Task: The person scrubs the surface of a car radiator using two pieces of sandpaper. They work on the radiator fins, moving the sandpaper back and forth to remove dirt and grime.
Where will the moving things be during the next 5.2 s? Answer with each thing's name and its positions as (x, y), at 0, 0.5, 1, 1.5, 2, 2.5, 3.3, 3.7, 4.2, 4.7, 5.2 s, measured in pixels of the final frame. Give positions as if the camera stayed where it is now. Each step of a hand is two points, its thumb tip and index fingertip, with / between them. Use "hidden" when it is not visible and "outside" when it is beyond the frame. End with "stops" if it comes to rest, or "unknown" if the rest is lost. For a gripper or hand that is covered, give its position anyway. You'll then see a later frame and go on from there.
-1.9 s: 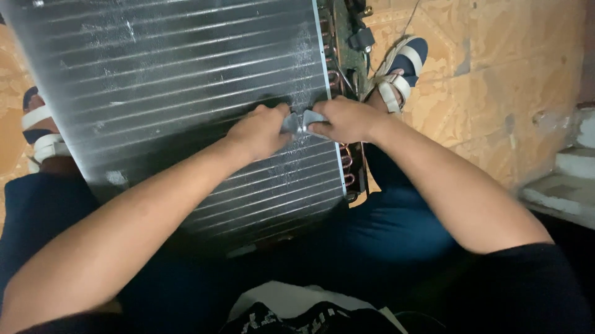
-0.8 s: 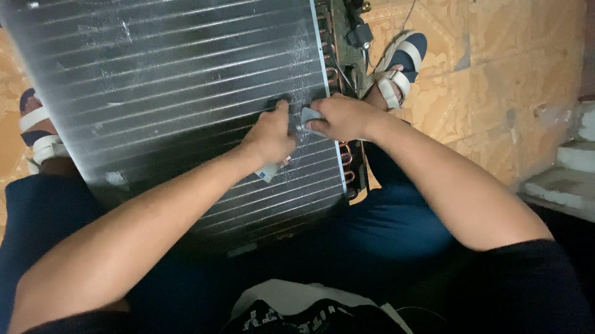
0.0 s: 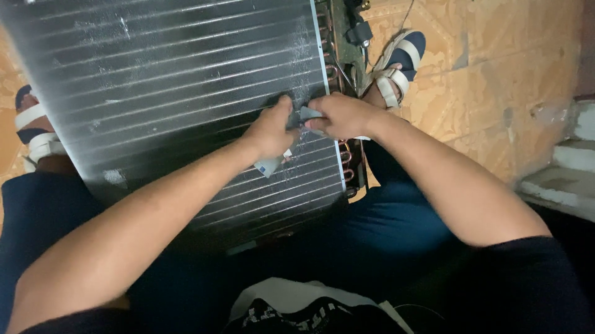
gray sandpaper piece with blue mark: (273, 161) (268, 145) (260, 149) (262, 153) (268, 155) (271, 159) (268, 157) (267, 156) (269, 141) (254, 137) (256, 147)
gray sandpaper piece: (313, 118) (317, 108) (311, 117) (309, 119) (309, 116) (306, 117) (307, 118) (308, 118) (315, 103) (312, 111) (307, 113)
left hand: (297, 130)/(290, 114) (298, 126)/(293, 108) (286, 132)/(283, 120) (288, 133)/(281, 121) (291, 142)/(289, 120) (290, 130)/(283, 104) (293, 134)/(285, 120) (294, 137)/(286, 121) (296, 118)/(290, 102) (279, 122)/(274, 108) (283, 134)/(280, 118)
right hand: (309, 125)/(320, 124) (308, 118)/(321, 117) (307, 124)/(317, 121) (307, 123)/(315, 121) (307, 120)/(316, 123) (306, 122)/(316, 121) (308, 125)/(315, 124) (307, 126)/(314, 124) (309, 109)/(321, 110) (310, 116)/(322, 117) (304, 120)/(317, 120)

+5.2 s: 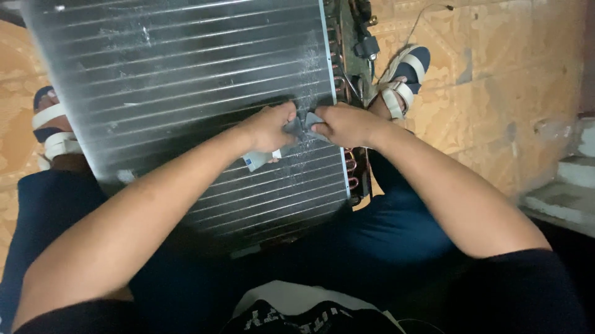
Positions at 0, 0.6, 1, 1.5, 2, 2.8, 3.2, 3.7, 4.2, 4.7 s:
gray sandpaper piece with blue mark: (266, 155) (268, 160) (272, 162) (268, 131) (267, 146) (274, 155) (278, 169) (277, 172) stops
gray sandpaper piece: (316, 123) (314, 134) (321, 129) (322, 106) (315, 124) (314, 126) (310, 126) stops
left hand: (293, 144)/(290, 128) (292, 149)/(293, 136) (286, 158)/(299, 142) (281, 109)/(282, 105) (280, 131)/(281, 128) (288, 140)/(288, 138) (293, 148)/(291, 144) (293, 152)/(290, 144) (293, 156)/(291, 144) (290, 149)/(291, 146)
right hand: (313, 131)/(326, 131) (312, 141)/(323, 134) (321, 155)/(327, 131) (324, 117)/(331, 116) (314, 128)/(326, 132) (315, 129)/(330, 132) (315, 134)/(328, 139) (314, 132)/(324, 134) stops

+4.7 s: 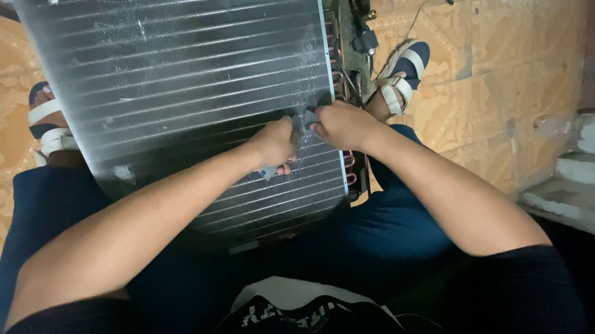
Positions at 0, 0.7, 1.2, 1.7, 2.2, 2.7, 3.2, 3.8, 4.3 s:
gray sandpaper piece with blue mark: (275, 167) (275, 164) (275, 164) (280, 157) (281, 138) (267, 160) (263, 164) (263, 168) (266, 173)
gray sandpaper piece: (311, 120) (313, 120) (311, 121) (317, 123) (322, 106) (319, 126) (317, 142) (311, 142) (310, 141)
left hand: (292, 142)/(293, 139) (295, 137)/(295, 136) (294, 137)/(294, 135) (295, 136)/(296, 137) (296, 116)/(298, 117) (286, 142)/(290, 142) (281, 152)/(287, 145) (283, 154)/(288, 149) (282, 152)/(289, 157)
right hand: (315, 126)/(325, 129) (317, 124)/(325, 130) (316, 127)/(327, 131) (319, 127)/(326, 129) (321, 111)/(334, 114) (319, 132)/(322, 129) (315, 150)/(331, 150) (308, 148)/(326, 156) (309, 147)/(324, 158)

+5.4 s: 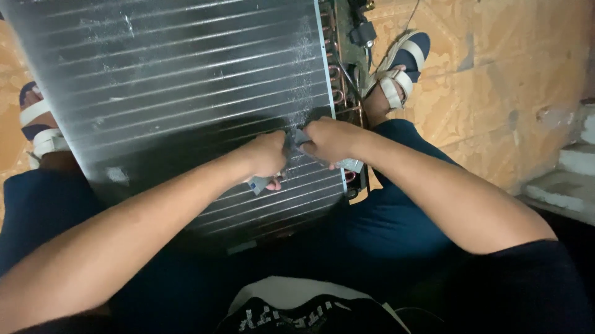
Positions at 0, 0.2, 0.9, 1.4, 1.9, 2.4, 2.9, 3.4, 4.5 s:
gray sandpaper piece with blue mark: (266, 177) (267, 180) (269, 181) (270, 181) (271, 181) (269, 182) (266, 152) (260, 136) (262, 152)
gray sandpaper piece: (306, 143) (307, 143) (306, 143) (305, 144) (304, 143) (308, 141) (313, 114) (315, 110) (319, 111)
left hand: (283, 156)/(287, 153) (284, 159)/(287, 156) (287, 160)/(287, 160) (285, 163)/(286, 161) (287, 159)/(288, 158) (290, 153)/(289, 155) (281, 127)/(288, 128) (278, 114)/(279, 111) (281, 134)/(282, 130)
right hand: (306, 147)/(318, 156) (308, 147)/(318, 156) (305, 147)/(320, 155) (304, 147)/(317, 154) (303, 149)/(319, 154) (307, 147)/(305, 150) (314, 117)/(312, 118) (315, 121)/(320, 115) (319, 120)/(327, 113)

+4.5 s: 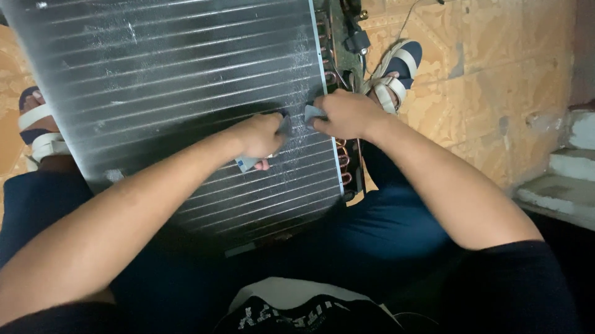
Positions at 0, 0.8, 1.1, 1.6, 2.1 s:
gray sandpaper piece with blue mark: (259, 156) (275, 160) (277, 162) (278, 166) (269, 134)
gray sandpaper piece: (315, 115) (313, 120) (313, 121) (313, 124) (325, 88)
left hand: (278, 138)/(279, 133) (291, 139)/(292, 135) (296, 148)/(300, 145) (300, 146)/(301, 144) (281, 109)/(285, 102)
right hand: (315, 124)/(323, 117) (315, 128)/(323, 124) (313, 129)/(322, 127) (315, 134)/(321, 130) (334, 101)/(337, 89)

